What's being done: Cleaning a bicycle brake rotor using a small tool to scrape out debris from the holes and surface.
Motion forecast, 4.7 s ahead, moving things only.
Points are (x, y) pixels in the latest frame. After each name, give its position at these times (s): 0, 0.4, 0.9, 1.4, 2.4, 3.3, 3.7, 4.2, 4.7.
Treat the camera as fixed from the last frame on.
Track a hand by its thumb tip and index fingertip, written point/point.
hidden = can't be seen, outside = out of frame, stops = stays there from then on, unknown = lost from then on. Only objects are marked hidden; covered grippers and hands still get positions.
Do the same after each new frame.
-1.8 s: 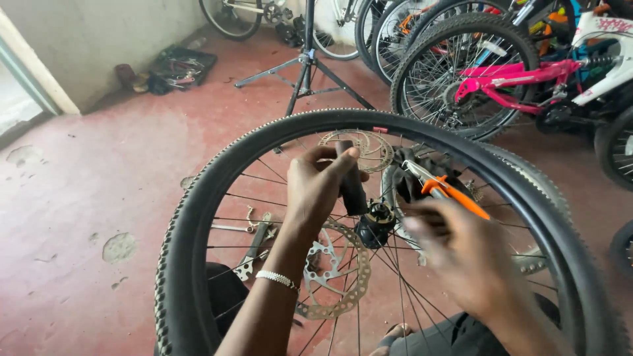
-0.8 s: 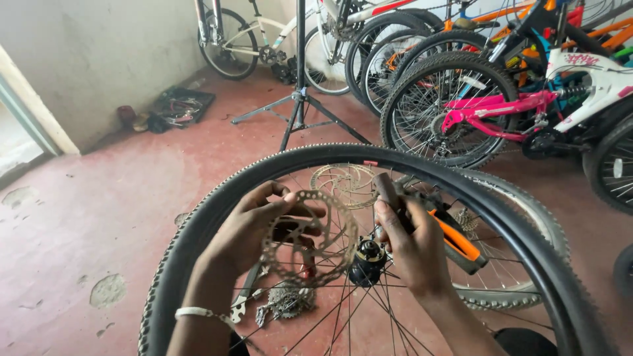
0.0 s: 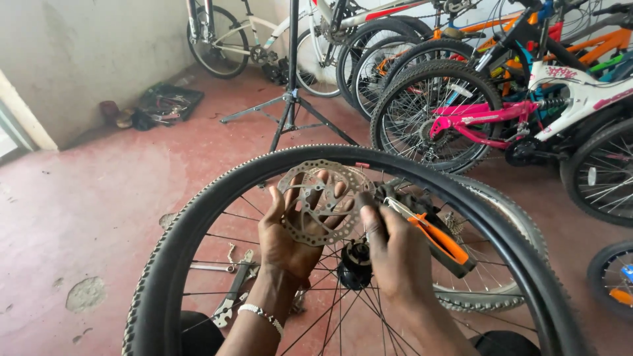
perforated metal brake rotor: (318, 202) (312, 199) (299, 197) (295, 202) (292, 205) (290, 206) (302, 203) (309, 202) (308, 199)
dark rolled sandpaper tool: (370, 215) (352, 214) (331, 239) (332, 242) (326, 255) (340, 232) (359, 237) (358, 223) (351, 232)
left hand: (269, 186)/(303, 169) (261, 193)/(292, 172) (254, 193)/(280, 178) (252, 197)/(280, 178) (247, 197)/(275, 182) (238, 196)/(273, 175) (254, 183)/(293, 167) (274, 185)/(302, 169) (267, 188)/(295, 171)
right hand: (367, 213)/(368, 228) (345, 210)/(353, 233) (327, 244)/(334, 253) (327, 245)/(329, 248) (320, 258)/(328, 271) (329, 230)/(334, 241) (347, 215)/(355, 231) (357, 205)/(356, 237) (348, 223)/(359, 219)

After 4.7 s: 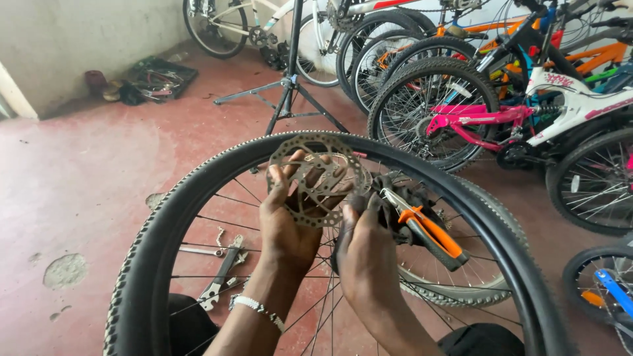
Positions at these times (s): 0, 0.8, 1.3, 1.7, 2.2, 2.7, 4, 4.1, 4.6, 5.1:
perforated metal brake rotor: (316, 180) (307, 185) (301, 183) (290, 164) (301, 176) stops
dark rolled sandpaper tool: (350, 220) (338, 228) (328, 246) (383, 219) (358, 210) (346, 213) (343, 209) (333, 225) (330, 229) (335, 217)
left hand: (268, 169)/(298, 153) (262, 176)/(289, 161) (256, 173)/(287, 159) (244, 163)/(266, 145) (258, 169)/(283, 145) (281, 172)/(289, 153) (273, 172)/(284, 159) stops
right hand: (348, 210)/(358, 207) (335, 218)/(339, 222) (326, 231)/(331, 245) (388, 203)/(383, 229) (347, 211)/(351, 181) (343, 211)/(353, 212) (331, 210)/(339, 210) (324, 218)/(332, 217) (316, 225)/(329, 228) (328, 217)/(336, 221)

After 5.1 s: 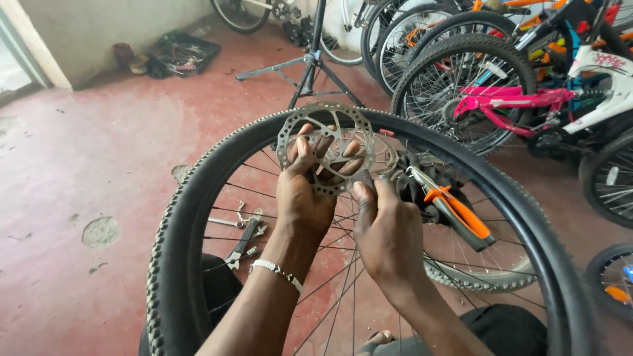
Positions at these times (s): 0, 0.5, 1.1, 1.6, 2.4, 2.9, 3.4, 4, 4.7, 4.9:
perforated metal brake rotor: (325, 148) (329, 152) (332, 152) (333, 156) (345, 161) (350, 165) (347, 166) (342, 168) (351, 165) (349, 166)
dark rolled sandpaper tool: (364, 188) (375, 180) (362, 188) (370, 183) (386, 182) (395, 181) (395, 178) (392, 177) (392, 177) (408, 171)
left hand: (298, 138)/(308, 126) (300, 142)/(311, 128) (304, 140)/(315, 127) (307, 140)/(316, 131) (192, 69)/(187, 64) (220, 79)/(221, 75) (228, 96)/(232, 94) (226, 117)/(239, 118) (294, 125)/(339, 129) (284, 129)/(334, 135)
right hand: (357, 187)/(364, 193) (369, 178)/(380, 187) (353, 188)/(362, 195) (359, 181)/(369, 192) (371, 177)/(372, 186) (381, 175)/(379, 183) (383, 177)/(380, 186) (378, 172)/(377, 182) (379, 173)/(379, 180) (396, 166)/(410, 176)

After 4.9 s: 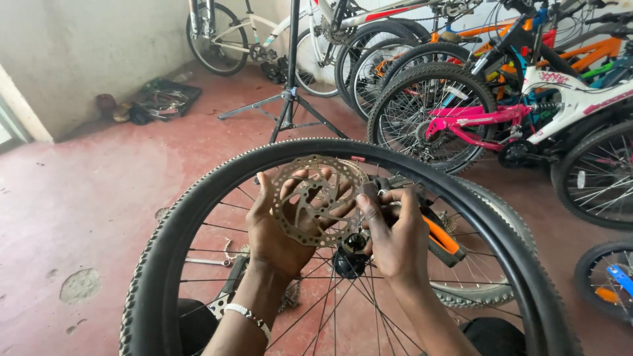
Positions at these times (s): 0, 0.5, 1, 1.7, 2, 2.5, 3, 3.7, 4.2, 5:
perforated metal brake rotor: (316, 201) (297, 190) (295, 191) (284, 200) (281, 191) (281, 193) (279, 193) (285, 192) stops
dark rolled sandpaper tool: (372, 200) (329, 225) (340, 204) (310, 247) (317, 227) (315, 233) (314, 233) (328, 216) (331, 215) (312, 239)
left hand: (254, 172)/(301, 173) (240, 177)/(273, 170) (273, 184)/(272, 171) (259, 183)/(259, 175) (258, 188)/(255, 175) (258, 188)/(256, 177) (255, 185)/(255, 176) (259, 184)/(261, 173) (261, 190)/(260, 178) (260, 191)/(263, 180)
right hand: (360, 197)/(376, 204) (325, 222)/(334, 239) (335, 204)/(347, 216) (304, 238)/(318, 249) (316, 231)/(324, 234) (309, 236)/(314, 240) (303, 234)/(318, 247) (316, 214)/(330, 227) (321, 211)/(334, 226) (300, 239)/(318, 245)

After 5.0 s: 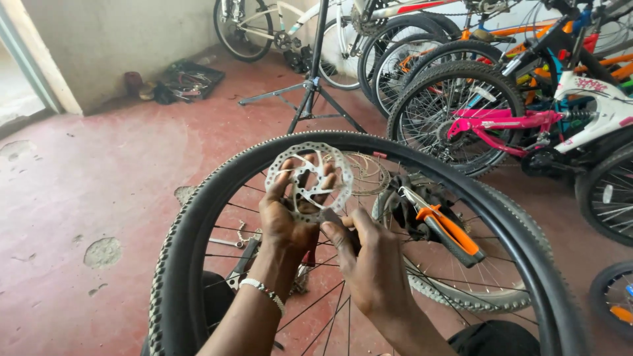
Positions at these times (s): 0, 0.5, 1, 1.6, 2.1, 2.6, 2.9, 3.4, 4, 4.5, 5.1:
perforated metal brake rotor: (309, 182) (350, 191) (374, 231) (380, 239) stops
dark rolled sandpaper tool: (336, 224) (409, 197) (418, 215) (419, 222) (416, 215) (417, 214) (415, 214) (416, 216) (419, 218) (418, 215) (419, 213)
left hand: (285, 174)/(288, 163) (326, 180)/(334, 167) (355, 208)/(347, 208) (358, 213)/(350, 212) (369, 212)/(350, 210) (369, 214)/(354, 210) (369, 213)/(350, 205) (365, 210)/(354, 205) (369, 209)/(352, 201) (365, 216)/(351, 209) (361, 218)/(349, 210)
right hand: (325, 224)/(341, 231) (393, 204)/(400, 198) (416, 229)/(422, 217) (411, 230)/(422, 221) (405, 218)/(419, 215) (412, 217)/(420, 216) (409, 220)/(418, 216) (413, 224)/(422, 217) (411, 227)/(419, 223) (411, 224)/(418, 223) (409, 222)/(416, 223)

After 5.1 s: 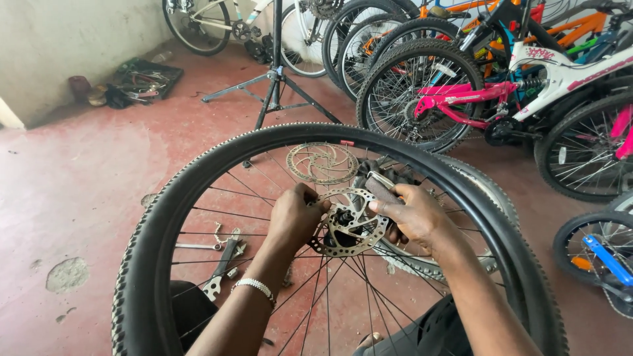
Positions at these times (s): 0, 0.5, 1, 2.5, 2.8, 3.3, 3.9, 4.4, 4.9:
perforated metal brake rotor: (346, 222) (347, 221) (333, 198) (281, 168) (283, 167) (275, 167) (277, 169) (274, 165) (290, 162)
dark rolled sandpaper tool: (384, 195) (389, 189) (381, 170) (323, 173) (325, 173) (316, 187) (317, 181) (307, 193) (346, 177)
left hand: (329, 206)/(317, 199) (335, 200)/(321, 197) (306, 164)/(318, 150) (238, 161)/(255, 152) (241, 162)/(257, 152) (238, 156)/(253, 149) (238, 151)/(254, 145) (232, 153)/(247, 143) (246, 146)/(277, 138)
right hand: (374, 205)/(382, 205) (385, 195)/(390, 192) (365, 173)/(369, 176) (321, 180)/(332, 150) (325, 185)/(334, 152) (323, 205)/(317, 169) (321, 193)/(323, 162) (306, 207)/(317, 181) (345, 176)/(346, 195)

